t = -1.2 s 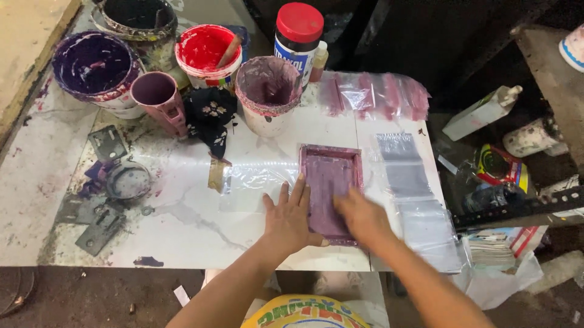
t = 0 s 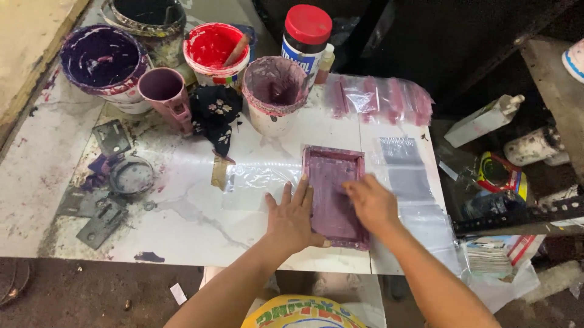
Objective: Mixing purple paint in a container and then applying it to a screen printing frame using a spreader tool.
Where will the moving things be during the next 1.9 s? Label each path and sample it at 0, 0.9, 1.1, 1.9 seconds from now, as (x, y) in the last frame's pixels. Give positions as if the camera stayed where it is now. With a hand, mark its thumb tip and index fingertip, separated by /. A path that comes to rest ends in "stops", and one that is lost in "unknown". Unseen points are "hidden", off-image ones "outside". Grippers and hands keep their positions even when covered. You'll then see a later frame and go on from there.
small paint spreader: (346, 186) (339, 174) (339, 162) (335, 164)
right hand: (347, 191)/(347, 189) (337, 178)/(338, 176) (338, 169)/(339, 169) (334, 171)/(333, 170)

